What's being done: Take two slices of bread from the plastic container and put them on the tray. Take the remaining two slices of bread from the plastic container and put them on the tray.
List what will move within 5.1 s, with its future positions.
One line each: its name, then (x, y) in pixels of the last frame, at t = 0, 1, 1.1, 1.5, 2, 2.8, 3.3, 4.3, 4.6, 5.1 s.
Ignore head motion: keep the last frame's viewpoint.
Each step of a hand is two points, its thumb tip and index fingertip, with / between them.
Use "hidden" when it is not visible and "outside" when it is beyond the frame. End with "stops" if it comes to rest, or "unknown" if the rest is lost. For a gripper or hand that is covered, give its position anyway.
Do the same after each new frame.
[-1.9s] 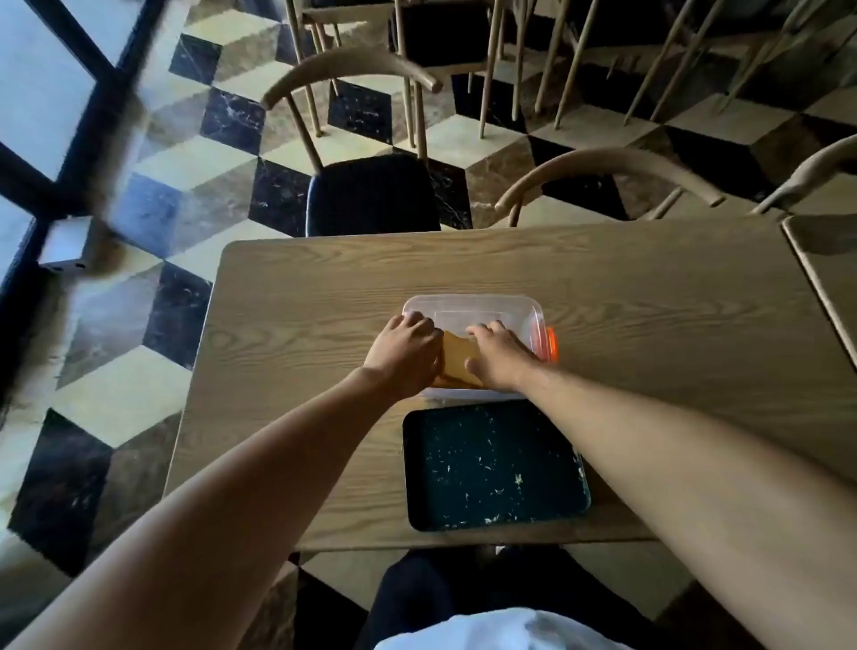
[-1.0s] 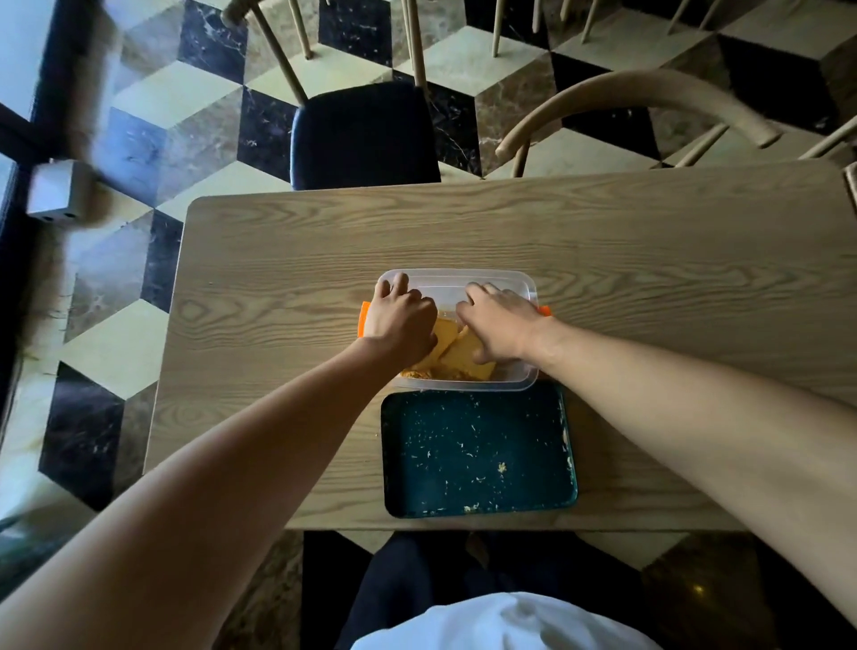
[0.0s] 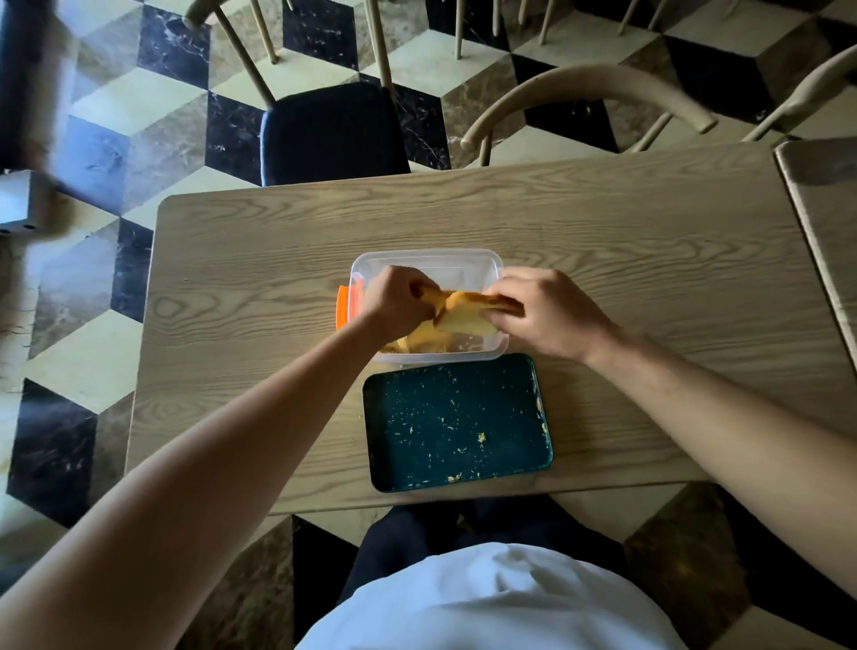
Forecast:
slice of bread: (426, 308) (429, 426) (435, 419) (430, 405) (429, 406) (407, 396) stops
slice of bread: (473, 314) (511, 424) (503, 410) (500, 391) (503, 395) (501, 387) stops
slice of bread: hidden (368, 320) (368, 320) (368, 320) (368, 320) (368, 320) (366, 314) (431, 318) (417, 311) (359, 364)
slice of bread: hidden (391, 323) (391, 323) (391, 323) (391, 323) (391, 323) (389, 321) (460, 318) (457, 310) (518, 353)
left hand: (425, 313)/(434, 296) (423, 424)/(420, 401) (429, 417)/(425, 396) (421, 408)/(408, 376) (446, 434)/(435, 398) (429, 414)/(427, 392) (372, 338)/(365, 336) (429, 314)/(433, 319) (402, 304)/(413, 312) (336, 385)/(347, 382)
right hand: (489, 315)/(490, 309) (521, 421)/(518, 424) (514, 410)/(512, 412) (509, 388)/(514, 388) (506, 405)/(526, 376) (464, 409)/(452, 391) (393, 329)/(377, 287) (458, 321)/(447, 293) (454, 302)/(452, 273) (523, 340)/(530, 320)

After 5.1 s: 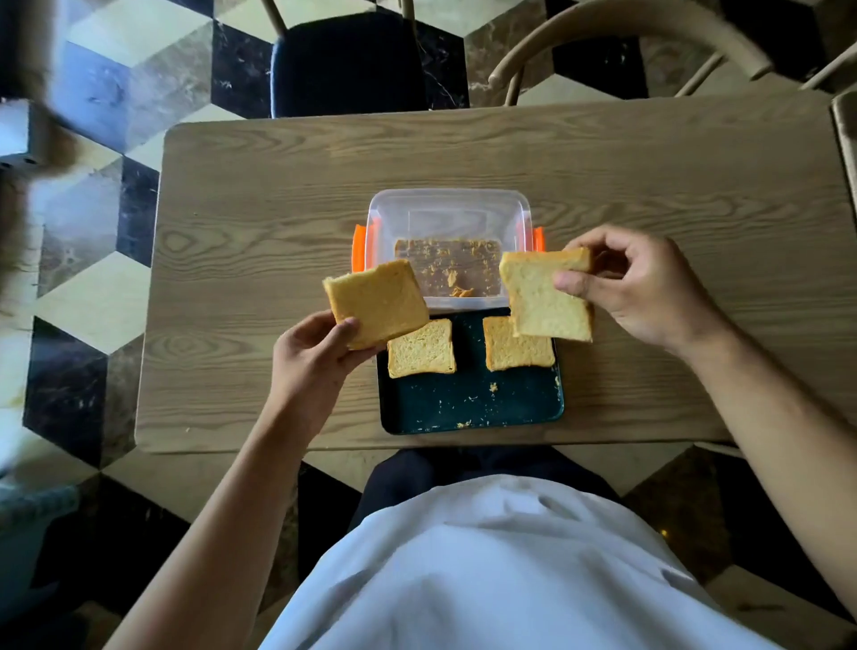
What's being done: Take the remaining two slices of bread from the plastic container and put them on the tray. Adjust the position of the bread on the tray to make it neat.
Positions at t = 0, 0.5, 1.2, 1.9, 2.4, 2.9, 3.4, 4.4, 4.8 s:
slice of bread: (378, 304) (432, 401) (429, 400) (427, 401) (429, 403) (426, 404) stops
slice of bread: (548, 295) (542, 393) (524, 393) stops
left hand: (354, 324)/(365, 321) (412, 415)/(412, 410) (410, 413)/(413, 411) (398, 394)/(386, 391) (399, 393)/(394, 389) (394, 392)/(387, 387) (400, 358)/(392, 364) (394, 372)/(374, 357) (398, 402)/(379, 392)
right hand: (554, 281)/(562, 261) (563, 394)/(565, 388) (541, 402)/(546, 402) (520, 389)/(525, 384) (453, 390)/(464, 376) (449, 389)/(461, 372) (440, 359)/(458, 347) (446, 363)/(461, 347) (440, 400)/(457, 386)

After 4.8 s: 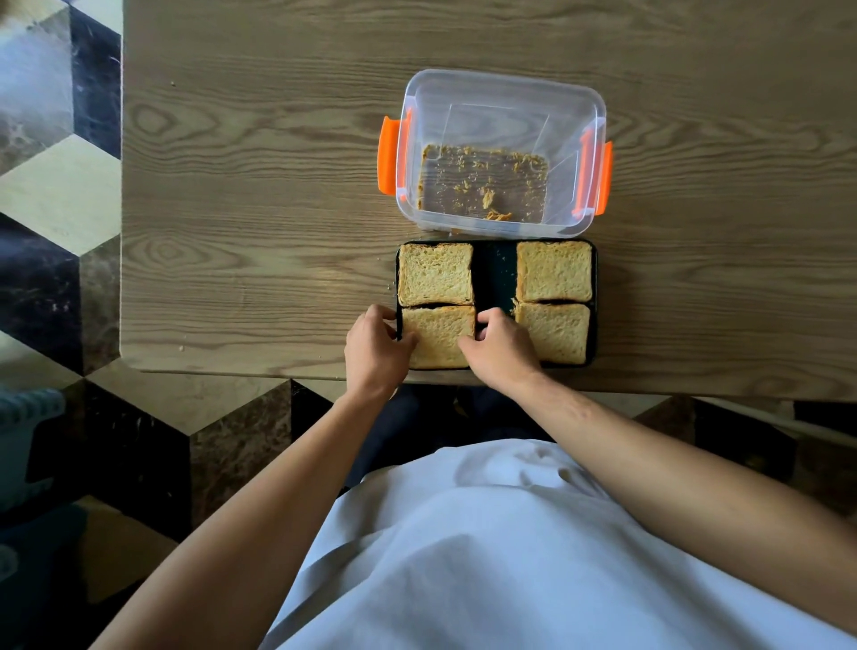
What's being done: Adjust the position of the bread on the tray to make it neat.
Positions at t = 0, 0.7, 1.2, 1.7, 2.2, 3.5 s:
left hand: (415, 332)/(394, 321) (417, 322)/(403, 300) (513, 324)/(509, 316) (518, 330)/(515, 317) (517, 310)/(512, 307) (528, 309)/(521, 275)
right hand: (462, 334)/(479, 320) (495, 331)/(494, 322) (597, 348)/(595, 332) (593, 349)/(601, 326) (592, 335)/(590, 304) (577, 325)/(570, 279)

